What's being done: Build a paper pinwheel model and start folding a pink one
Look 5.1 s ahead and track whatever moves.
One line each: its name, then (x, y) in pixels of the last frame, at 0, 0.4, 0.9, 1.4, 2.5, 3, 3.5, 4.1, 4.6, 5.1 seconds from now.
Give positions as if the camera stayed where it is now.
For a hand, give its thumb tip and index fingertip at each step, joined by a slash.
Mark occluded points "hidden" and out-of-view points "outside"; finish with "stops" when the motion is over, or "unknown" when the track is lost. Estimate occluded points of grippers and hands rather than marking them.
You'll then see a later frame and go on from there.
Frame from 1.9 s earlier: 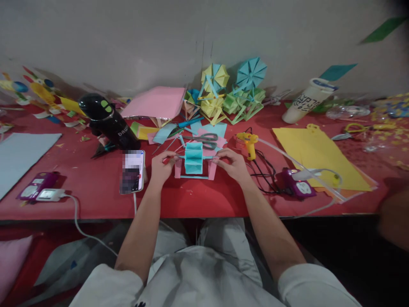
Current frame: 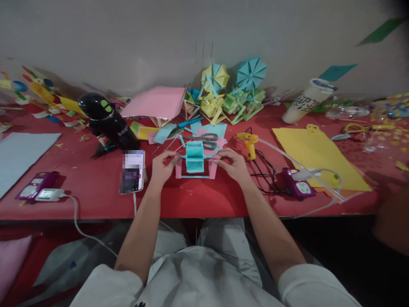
right hand: (214, 161)/(216, 158) (216, 159)/(216, 158) (215, 160)/(215, 155) (207, 170)/(209, 145) (207, 168)/(210, 140) (221, 161)/(220, 154) (219, 162)/(219, 163) (217, 159)/(218, 161) (217, 159)/(217, 161) (216, 158)/(217, 154)

